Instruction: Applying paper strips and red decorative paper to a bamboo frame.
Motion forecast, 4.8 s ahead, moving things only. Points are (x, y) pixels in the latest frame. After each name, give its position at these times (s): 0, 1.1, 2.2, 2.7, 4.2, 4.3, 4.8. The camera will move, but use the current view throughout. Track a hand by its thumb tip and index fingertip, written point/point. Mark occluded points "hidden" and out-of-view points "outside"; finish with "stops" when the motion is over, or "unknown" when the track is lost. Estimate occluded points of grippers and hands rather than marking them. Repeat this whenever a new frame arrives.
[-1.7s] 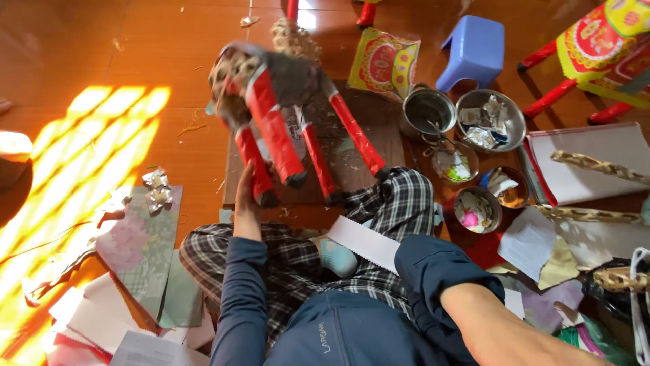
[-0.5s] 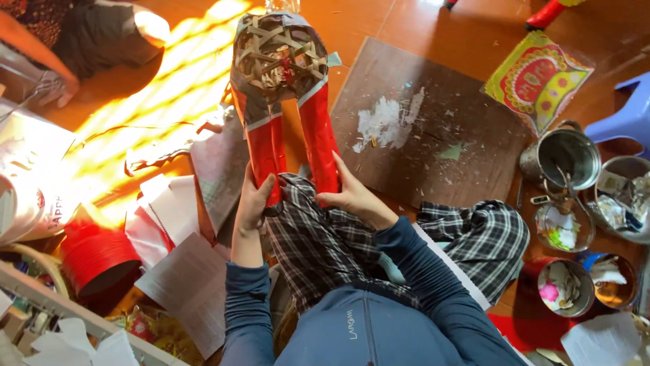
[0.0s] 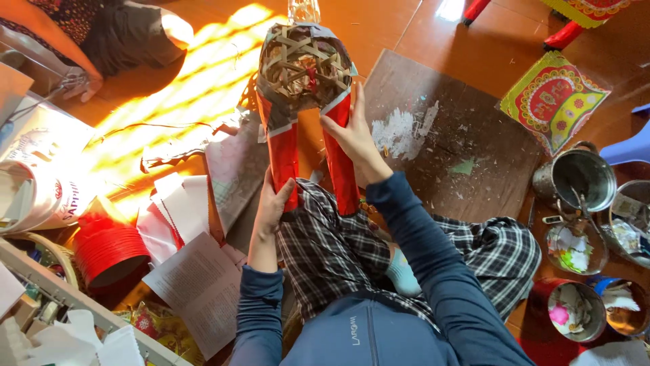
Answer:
bamboo horse frame with red legs: (305, 91) (302, 89) (339, 82) stops
stack of serrated paper strips: (460, 280) (460, 280) (523, 327) (548, 334) (602, 345) (600, 344) (554, 331)
left hand: (298, 179)/(281, 159) (304, 182)/(271, 158) (438, 245)/(434, 225) (430, 240)/(429, 232) (466, 266)/(464, 262) (455, 275)/(449, 256) (434, 217)/(428, 220)
right hand: (314, 114)/(356, 77) (332, 189)/(359, 138) (457, 284)/(473, 258) (467, 259)/(465, 256) (479, 262)/(468, 268) (482, 263)/(476, 276) (399, 256)/(403, 260)

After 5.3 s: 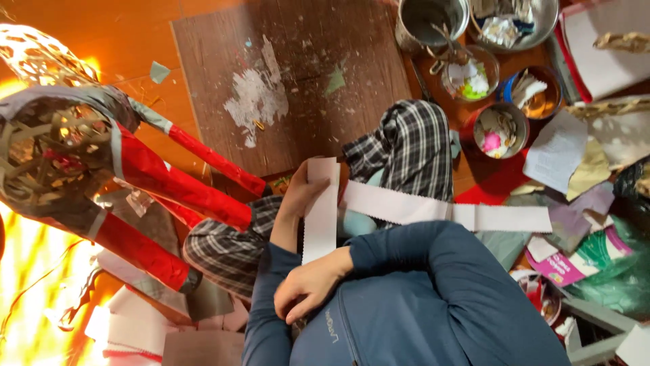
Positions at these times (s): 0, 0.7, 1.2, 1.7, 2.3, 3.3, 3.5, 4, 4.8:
red paper strip with white back: (320, 208) (304, 167) (285, 121) (286, 123) (294, 121) (279, 113) (283, 117) (279, 111) (311, 165)
red paper strip with white back: (334, 188) (313, 142) (300, 114) (286, 102) stops
thin glue stick applicator: hidden hidden (458, 38) (421, 49) (425, 39) (273, 92) (304, 148) (341, 188) (290, 128)
left hand: (326, 183)/(321, 161) (316, 175)/(302, 156) (299, 160)/(290, 154) (299, 161)/(284, 156) (304, 163)/(295, 160) (296, 154)/(298, 154) (305, 157)/(305, 156) (291, 155)/(292, 149) (312, 183)/(316, 180)
right hand: (291, 320)/(288, 318) (293, 115)/(289, 107) (421, 47)/(424, 46) (414, 78)/(420, 63) (427, 73)/(423, 68) (305, 120)/(291, 101) (344, 165)/(325, 157) (356, 199)/(343, 190) (316, 140)/(301, 133)

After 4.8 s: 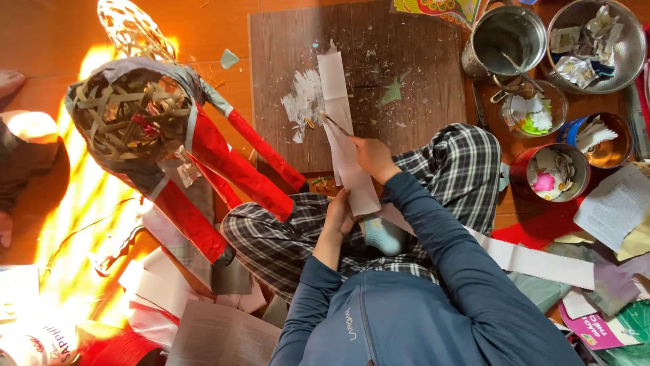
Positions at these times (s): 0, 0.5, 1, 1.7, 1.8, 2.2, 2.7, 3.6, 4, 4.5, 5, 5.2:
bamboo horse frame with red legs: (152, 122) (152, 122) (152, 122) (152, 122) (152, 122) (152, 122) (152, 122) (152, 122) (152, 122) (152, 122) (165, 135) (178, 131)
red paper strip with white back: (350, 168) (348, 169) (350, 165) (355, 145) (354, 140) (253, 237) (266, 249) (189, 188) (194, 183) (193, 179) (136, 206) (143, 198)
left hand: (348, 186)/(351, 184) (348, 187)/(345, 185) (348, 187)/(346, 186) (360, 157)/(347, 136) (359, 150)/(344, 131) (251, 273)/(217, 246) (230, 255)/(229, 250) (154, 225)/(155, 231) (176, 198)/(164, 190) (158, 186)/(171, 181) (115, 220)/(116, 220) (122, 208)/(118, 204)
right hand: (361, 144)/(347, 135) (369, 138)/(356, 128) (365, 121)/(361, 116) (402, 132)/(385, 132) (377, 166)/(362, 146) (351, 271)/(358, 266) (263, 273)/(266, 276) (207, 172)/(203, 170) (215, 171)/(220, 176) (199, 175)/(207, 182) (166, 204)/(127, 182) (172, 202)/(109, 176)

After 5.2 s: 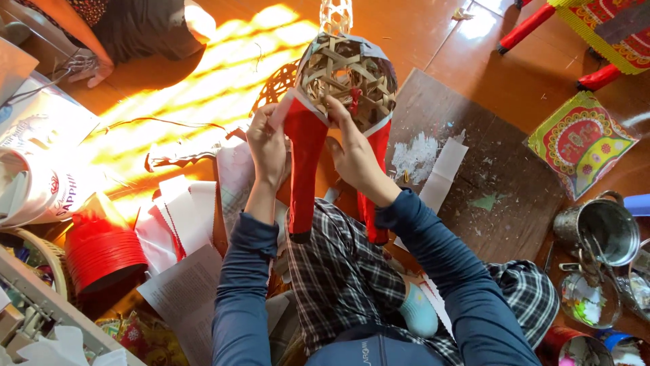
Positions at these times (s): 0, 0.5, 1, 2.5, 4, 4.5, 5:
bamboo horse frame with red legs: (343, 102) (342, 103) (343, 104) (376, 99) stops
red paper strip with white back: (304, 122) (306, 128) (308, 129) (349, 122) stops
red paper strip with white back: (439, 181) (439, 181) (439, 181) (438, 196) (432, 200) (429, 196) (435, 202)
thin glue stick applicator: hidden hidden hidden hidden (480, 201) (455, 174) (468, 230)
left hand: (282, 116)/(286, 112) (293, 82)/(284, 80) (286, 98)/(299, 92) (408, 239)/(394, 222) (408, 231)/(406, 227) (403, 234)/(404, 228) (404, 228)/(406, 224)
right hand: (330, 139)/(327, 90) (329, 134)/(323, 94) (325, 133)/(329, 90) (416, 226)/(437, 195) (488, 219)/(476, 206) (451, 213)/(456, 194) (470, 271)/(472, 253)

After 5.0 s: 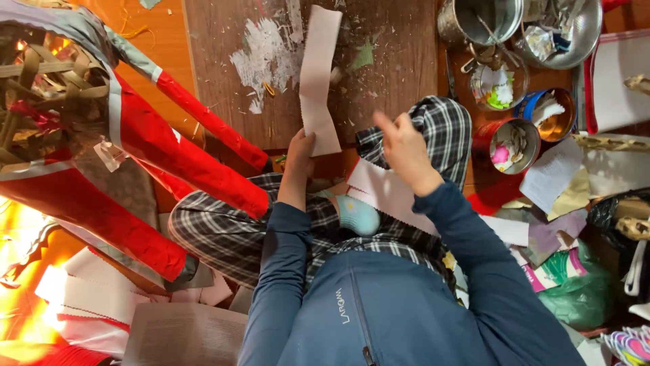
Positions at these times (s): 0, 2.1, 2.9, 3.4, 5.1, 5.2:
bamboo horse frame with red legs: (71, 112) (71, 112) (71, 112) (71, 112) (121, 88) (117, 81)
red paper strip with white back: (318, 83) (326, 102) (323, 105) (323, 100) (233, 129) (228, 125)
left hand: (312, 131)/(312, 124) (314, 141)/(323, 130) (318, 135)/(313, 129) (321, 134)/(308, 116) (222, 170)/(230, 153) (204, 160)/(217, 137)

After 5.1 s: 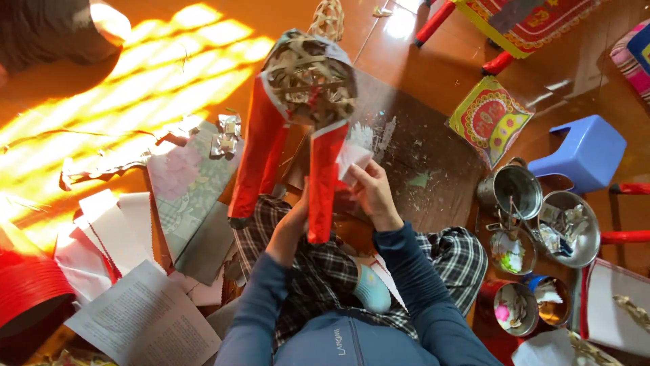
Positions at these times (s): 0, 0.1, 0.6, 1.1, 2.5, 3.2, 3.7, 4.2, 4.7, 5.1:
bamboo horse frame with red legs: (307, 102) (307, 98) (328, 95) (328, 95) (319, 93) (321, 94) (320, 96) (322, 91) (320, 91) (321, 98)
red paper strip with white back: (351, 161) (352, 156) (375, 145) (323, 138) (350, 123) (352, 132) (345, 134) (345, 134) (348, 128) (348, 128)
left hand: (305, 188)/(321, 180) (302, 172)/(320, 165) (335, 120)/(331, 138) (330, 128)/(340, 138) (348, 150)/(345, 104) (361, 150)/(350, 110) (347, 158)/(339, 108) (360, 188)/(328, 149) (290, 220)/(298, 203) (280, 195)/(256, 164)
right hand: (351, 165)/(353, 159) (349, 158)/(349, 154) (387, 147)/(387, 146) (331, 134)/(341, 141) (344, 151)/(353, 132) (349, 103)/(345, 110) (359, 115)/(365, 93) (334, 116)/(384, 68) (359, 152)/(378, 125) (341, 197)/(356, 165)

